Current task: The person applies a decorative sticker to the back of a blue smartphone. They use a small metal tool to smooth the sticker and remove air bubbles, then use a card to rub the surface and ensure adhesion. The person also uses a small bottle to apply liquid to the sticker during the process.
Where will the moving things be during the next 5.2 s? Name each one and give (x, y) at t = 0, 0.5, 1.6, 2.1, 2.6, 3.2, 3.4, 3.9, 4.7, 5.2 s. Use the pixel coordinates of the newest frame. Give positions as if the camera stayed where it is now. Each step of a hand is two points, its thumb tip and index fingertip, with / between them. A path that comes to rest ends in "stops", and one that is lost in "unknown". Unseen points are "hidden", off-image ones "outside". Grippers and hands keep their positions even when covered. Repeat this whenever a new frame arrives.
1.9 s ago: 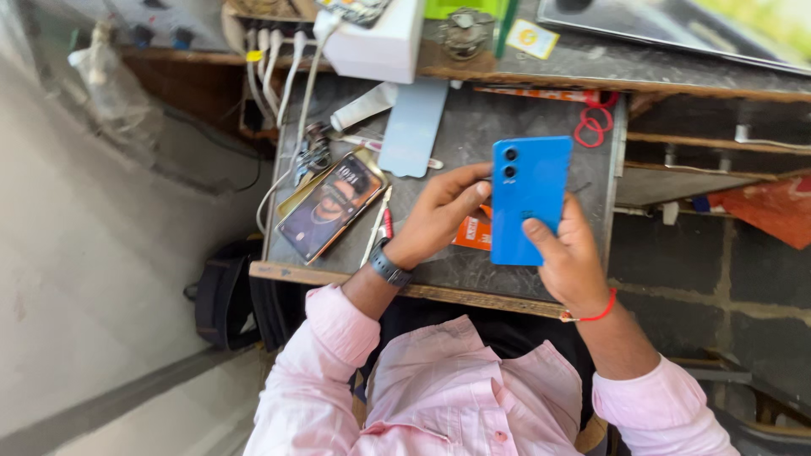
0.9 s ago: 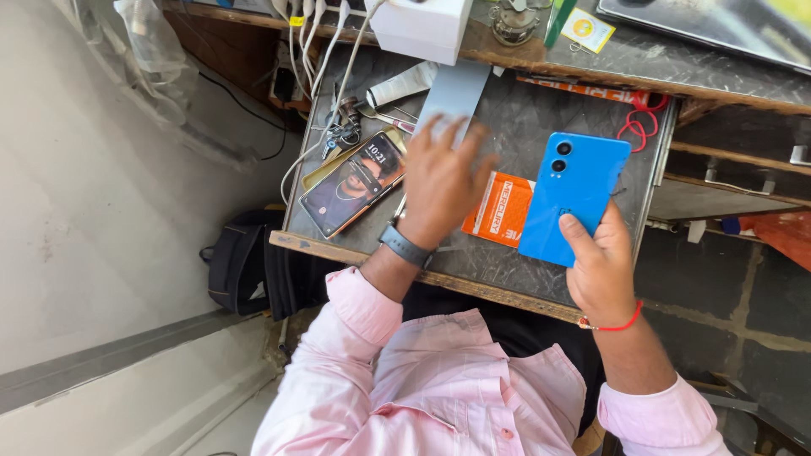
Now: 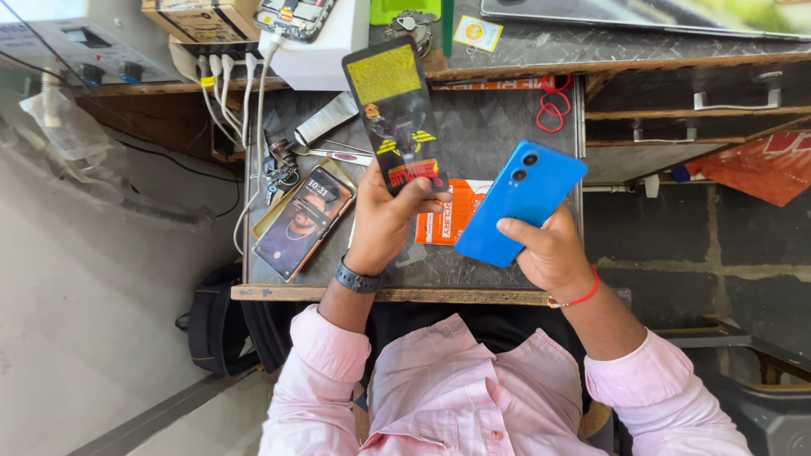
blue smartphone: (521, 203) (499, 219) (502, 228) (533, 208) (532, 202) (540, 202) (541, 201) (546, 205) (538, 200) (539, 201)
black and yellow printed card with pale blue back: (395, 117) (412, 160) (433, 172) (395, 159) (445, 211) (474, 218) (476, 225) (514, 265) (451, 213) (421, 201)
left hand: (422, 182)/(418, 161) (453, 197)/(450, 182) (464, 204)/(461, 191) (457, 207)/(454, 194) (467, 226)/(465, 209) (462, 223)/(460, 208) (466, 226)/(462, 209) (478, 233)/(466, 209) (466, 222)/(469, 213) (469, 221)/(461, 202)
right hand: (505, 225)/(507, 191) (487, 235)/(481, 196) (483, 249)/(478, 218) (527, 223)/(525, 190) (524, 220)/(519, 198) (515, 220)/(513, 197) (515, 219)/(515, 198) (511, 223)/(505, 212) (514, 216)/(518, 188) (515, 217)/(517, 189)

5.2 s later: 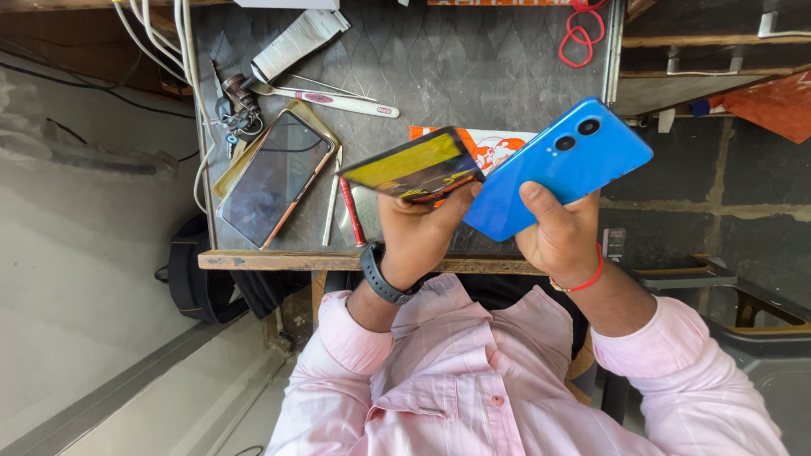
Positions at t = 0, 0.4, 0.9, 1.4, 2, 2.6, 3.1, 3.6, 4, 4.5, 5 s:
blue smartphone: (558, 170) (563, 170) (569, 172) (563, 166) (566, 167) (565, 168) (572, 166) stops
black and yellow printed card with pale blue back: (416, 167) (448, 197) (492, 240) (468, 203) (502, 254) (427, 209) (439, 224) (431, 226) (450, 238) (490, 256) (475, 237)
left hand: (473, 193)/(464, 171) (474, 195)/(470, 181) (484, 206)/(471, 191) (473, 198)/(468, 185) (483, 209)/(469, 191) (477, 198)/(470, 189) (474, 198)/(472, 189) (476, 200)/(469, 193) (491, 227)/(474, 197) (489, 212)/(473, 197) (487, 210)/(473, 193)
right hand: (527, 189)/(532, 153) (532, 186)/(537, 155) (526, 195)/(525, 175) (529, 185)/(538, 155) (527, 188)/(528, 168) (534, 185)/(537, 158) (537, 185)/(539, 162) (534, 190)/(544, 163) (535, 192)/(543, 164) (531, 194)/(536, 169) (532, 191)/(535, 167)

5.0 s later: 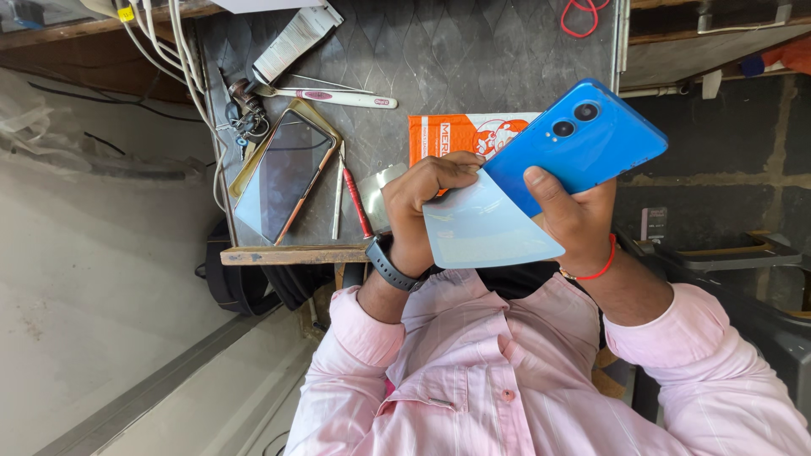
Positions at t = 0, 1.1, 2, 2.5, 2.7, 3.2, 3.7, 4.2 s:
blue smartphone: (573, 147) (567, 145) (556, 148) (548, 154) (542, 156) (539, 157) (551, 161) (557, 155)
black and yellow printed card with pale blue back: (484, 225) (392, 158) (460, 141) stops
slim metal blade tool: (338, 191) (338, 191) (338, 191) (338, 191) (339, 159) (368, 159) (360, 168) (424, 211)
small clear plastic sheet: (378, 193) (378, 193) (378, 193) (378, 193) (378, 193) (378, 193) (399, 242) (367, 204)
left hand: (483, 198)/(467, 181) (473, 192)/(472, 169) (281, 158)/(264, 148) (303, 162)/(298, 154) (320, 209)/(322, 203) (338, 190)/(335, 187) (347, 231)/(368, 202) (442, 218)/(437, 209)
right hand: (531, 175)/(533, 149) (549, 163)/(547, 127) (561, 150)/(548, 146) (551, 153)/(548, 152) (547, 156)/(545, 150) (542, 154)/(537, 148) (554, 159)/(544, 127) (557, 155)/(550, 131)

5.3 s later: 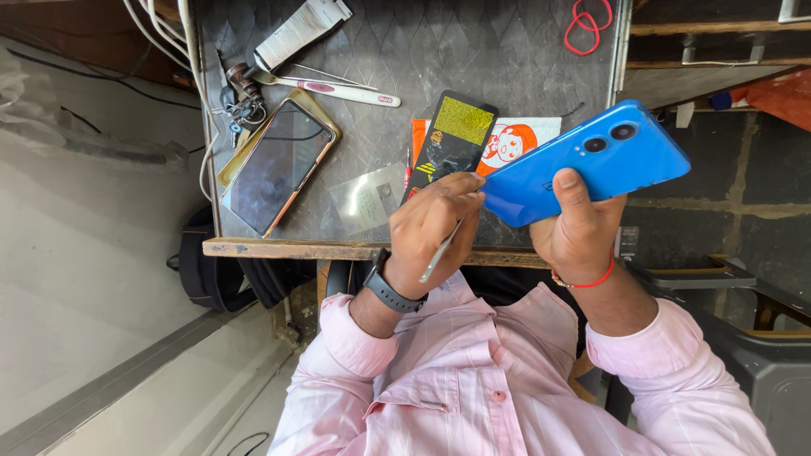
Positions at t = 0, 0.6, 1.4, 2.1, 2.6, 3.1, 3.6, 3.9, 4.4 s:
slim metal blade tool: (445, 244) (417, 204) (409, 216) (411, 207) (417, 206) (418, 212) (450, 249) (369, 178) (370, 151)
left hand: (478, 199)/(472, 198) (465, 202)/(458, 198) (462, 205)/(452, 203) (463, 194)/(446, 197) (471, 192)/(455, 195) (479, 193)/(460, 198) (500, 211)/(476, 216) (428, 173)/(406, 160) (458, 228)/(414, 164)
right hand: (564, 175)/(577, 156) (567, 173)/(570, 148) (566, 168)/(557, 143) (552, 174)/(558, 144) (548, 177)/(556, 147) (546, 178)/(555, 151) (551, 176)/(554, 143) (577, 168)/(575, 150) (575, 171)/(582, 142)

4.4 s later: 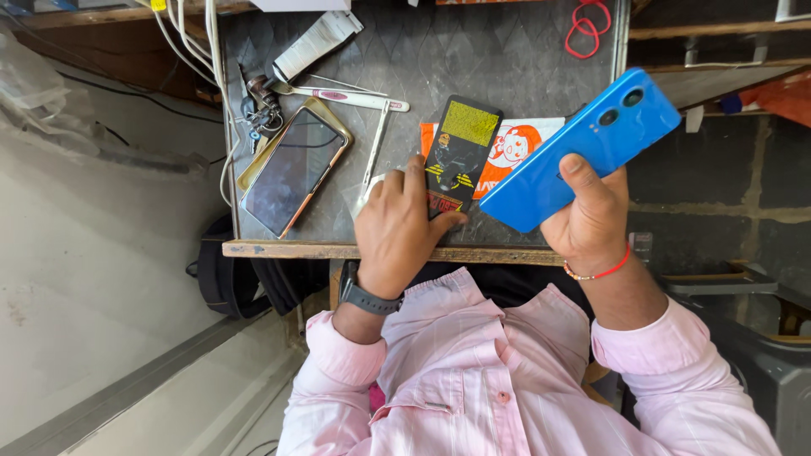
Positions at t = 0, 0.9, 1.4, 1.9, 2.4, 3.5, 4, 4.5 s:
blue smartphone: (579, 151) (573, 157) (574, 157) (569, 159) (568, 163) (561, 172) (566, 170) (552, 173)
black and yellow printed card with pale blue back: (460, 157) (455, 161) (450, 161) (452, 150) (448, 152) (443, 156) (461, 171) (458, 153)
left hand: (460, 221)/(416, 160) (468, 193)/(464, 167) (470, 192)/(459, 166) (482, 193)/(478, 173) (489, 189)/(486, 170) (497, 177)/(489, 156) (494, 187)/(494, 172) (489, 183)/(485, 167)
right hand: (568, 159)/(576, 132) (555, 164)/(562, 136) (556, 164)/(563, 136) (546, 172)/(555, 146) (538, 175)/(547, 146) (519, 185)/(539, 146) (534, 179)/(547, 145) (514, 184)/(536, 144)

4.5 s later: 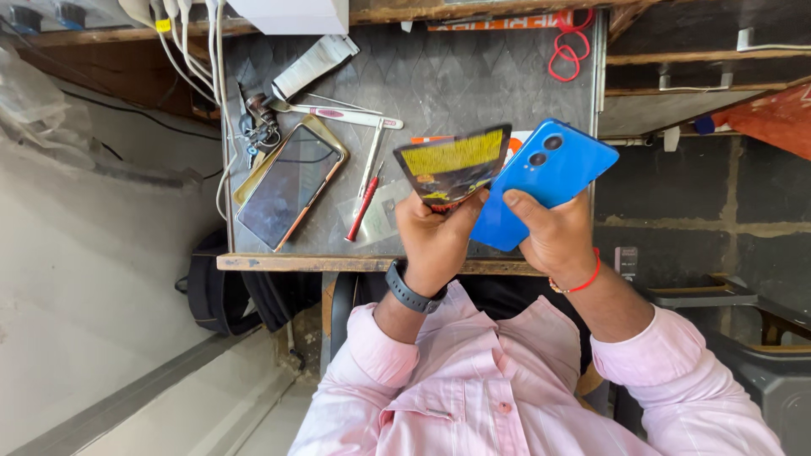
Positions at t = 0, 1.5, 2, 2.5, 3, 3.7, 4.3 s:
blue smartphone: (544, 185) (529, 188) (522, 184) (519, 185) (514, 189) (514, 191) (519, 187)
black and yellow printed card with pale blue back: (454, 165) (464, 98) (464, 99) (458, 109) (440, 137) (437, 131) (447, 127)
small squeeze bottle with red cap: hidden hidden hidden hidden (388, 196) (395, 189) (364, 171)
left hand: (483, 194)/(479, 179) (406, 165)/(392, 124) (63, 13)/outside outside (367, 206)/(385, 164) (379, 204)/(395, 164) (376, 195)/(358, 144)
right hand: (507, 196)/(528, 158) (517, 195)/(525, 155) (513, 188)/(515, 154) (510, 186)/(511, 154) (503, 193)/(495, 154) (501, 194)/(496, 156) (510, 191)/(502, 161)

